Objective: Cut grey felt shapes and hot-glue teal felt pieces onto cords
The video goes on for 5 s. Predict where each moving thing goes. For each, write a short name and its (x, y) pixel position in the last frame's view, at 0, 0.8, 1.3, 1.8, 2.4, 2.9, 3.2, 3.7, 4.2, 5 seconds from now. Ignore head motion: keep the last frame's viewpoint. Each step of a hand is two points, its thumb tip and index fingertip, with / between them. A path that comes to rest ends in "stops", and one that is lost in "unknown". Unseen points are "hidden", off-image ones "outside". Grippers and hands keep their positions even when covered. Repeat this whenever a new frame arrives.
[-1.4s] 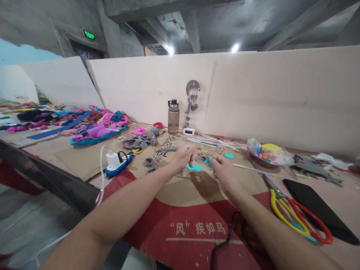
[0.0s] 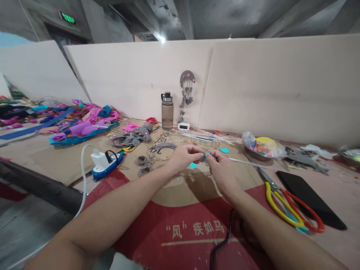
teal and grey felt piece on cord: (205, 156) (206, 155) (202, 157) (201, 157) (202, 156) (201, 157) (202, 156) (202, 156) (202, 156) (189, 143)
left hand: (203, 156)/(204, 155) (203, 152)/(201, 149) (192, 140)/(189, 148) (193, 141)/(187, 150) (201, 152)/(202, 155) (201, 153)/(201, 155) (202, 151)/(203, 155) (202, 155)/(202, 155) (204, 155)/(202, 155) (189, 141)/(186, 143)
right hand: (205, 153)/(204, 158) (207, 150)/(208, 156) (204, 153)/(206, 159) (203, 152)/(205, 159) (204, 153)/(205, 158) (203, 153)/(203, 158) (204, 153)/(205, 158) (204, 153)/(204, 157) (204, 153)/(204, 157) (194, 161)/(192, 165)

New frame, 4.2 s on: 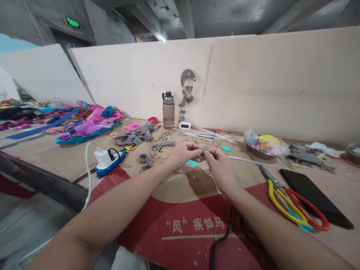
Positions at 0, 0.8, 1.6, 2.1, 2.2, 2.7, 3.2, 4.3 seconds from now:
teal and grey felt piece on cord: (202, 153) (190, 141) (189, 136) (188, 133) (187, 133) (187, 135) stops
blue hot glue gun: hidden (218, 157) (220, 147) (212, 137) stops
left hand: (205, 152)/(203, 152) (190, 139)/(187, 141) (187, 133)/(185, 135) (183, 133)/(184, 135) (183, 133)/(184, 134) (186, 132)/(185, 136) stops
right hand: (204, 150)/(205, 154) (194, 158)/(192, 162) (216, 156)/(218, 156) (207, 149)/(207, 141) stops

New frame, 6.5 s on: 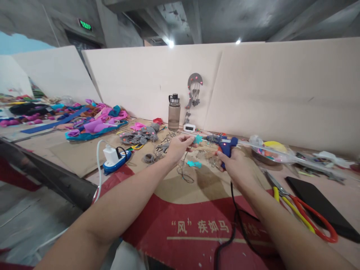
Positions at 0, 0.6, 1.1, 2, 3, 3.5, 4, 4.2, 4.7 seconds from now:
teal and grey felt piece on cord: (198, 140) (205, 144) (207, 149) (208, 152) (208, 155) (206, 157) (207, 157) stops
blue hot glue gun: (224, 143) hidden hidden hidden hidden (208, 157) stops
left hand: (197, 137)/(194, 140) (199, 144)/(200, 144) (204, 147)/(204, 150) (210, 151)/(207, 152) (209, 152)/(209, 155) (205, 154)/(205, 156) (210, 154)/(208, 155) (210, 152)/(208, 154) (206, 151)/(206, 154)
right hand: (216, 152)/(219, 152) (205, 152)/(213, 152) (208, 151)/(211, 151) (211, 151)/(212, 155) (211, 153)/(211, 155) (208, 157)/(209, 158) (210, 153)/(210, 156) (210, 153)/(210, 155) (213, 153)/(212, 152)

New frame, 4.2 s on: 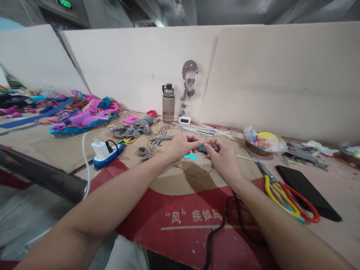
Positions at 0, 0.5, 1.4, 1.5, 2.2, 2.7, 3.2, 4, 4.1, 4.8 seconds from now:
teal and grey felt piece on cord: (202, 149) (202, 146) (203, 149) (202, 149) (203, 149) (203, 149) (202, 151) (194, 139) (190, 135) (184, 124)
left hand: (204, 143)/(202, 146) (201, 142)/(201, 145) (203, 145)/(201, 149) (203, 145)/(201, 149) (204, 148)/(203, 147) (202, 148)/(203, 145) (202, 149)/(201, 149) (191, 139)/(192, 140) (189, 133)/(189, 134) (185, 122)/(181, 124)
right hand: (205, 144)/(205, 147) (207, 144)/(207, 144) (206, 144)/(206, 149) (205, 144)/(206, 149) (206, 144)/(207, 149) (205, 144)/(206, 150) (203, 146)/(203, 151) (204, 147)/(204, 152) (207, 145)/(205, 153) (200, 151)/(201, 151)

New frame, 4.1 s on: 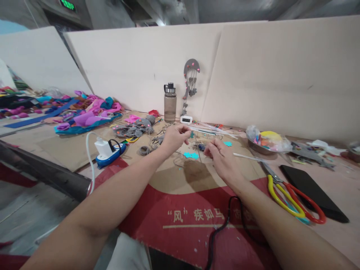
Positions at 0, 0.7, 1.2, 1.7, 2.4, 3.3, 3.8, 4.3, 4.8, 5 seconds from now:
teal and grey felt piece on cord: (192, 134) (186, 123) (188, 127) (191, 130) stops
blue hot glue gun: (205, 148) (205, 148) (205, 148) (205, 148) (211, 150) (212, 140) (213, 130) stops
left hand: (191, 133)/(190, 134) (186, 121)/(182, 123) (188, 124)/(185, 127) (191, 127)/(188, 130) (190, 125)/(188, 128) (190, 128)/(187, 130) stops
right hand: (209, 144)/(207, 152) (202, 150)/(202, 150) (204, 152)/(207, 154) (205, 153)/(205, 154) (215, 158)/(220, 159) unknown

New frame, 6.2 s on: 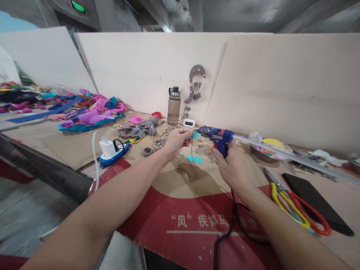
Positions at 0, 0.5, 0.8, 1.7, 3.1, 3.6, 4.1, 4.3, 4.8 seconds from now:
teal and grey felt piece on cord: (196, 135) (196, 135) (195, 135) (196, 133) (210, 145) (210, 147) (210, 148) (210, 148) (209, 152)
blue hot glue gun: (220, 137) (220, 137) (220, 136) (215, 154) (215, 158) stops
left hand: (197, 131)/(193, 135) (197, 131)/(193, 135) (197, 131)/(193, 135) (194, 132)/(193, 133) (209, 144)/(209, 144) (210, 145)/(208, 146) (210, 147)/(208, 147) (212, 147)/(208, 147) (212, 147)/(209, 150)
right hand: (215, 147)/(216, 137) (215, 147)/(216, 137) (215, 148)/(217, 137) (216, 157)/(221, 160) (212, 145)/(211, 149) (212, 145)/(212, 152) (210, 146)/(214, 151) (211, 145)/(213, 147) (211, 147)/(212, 152)

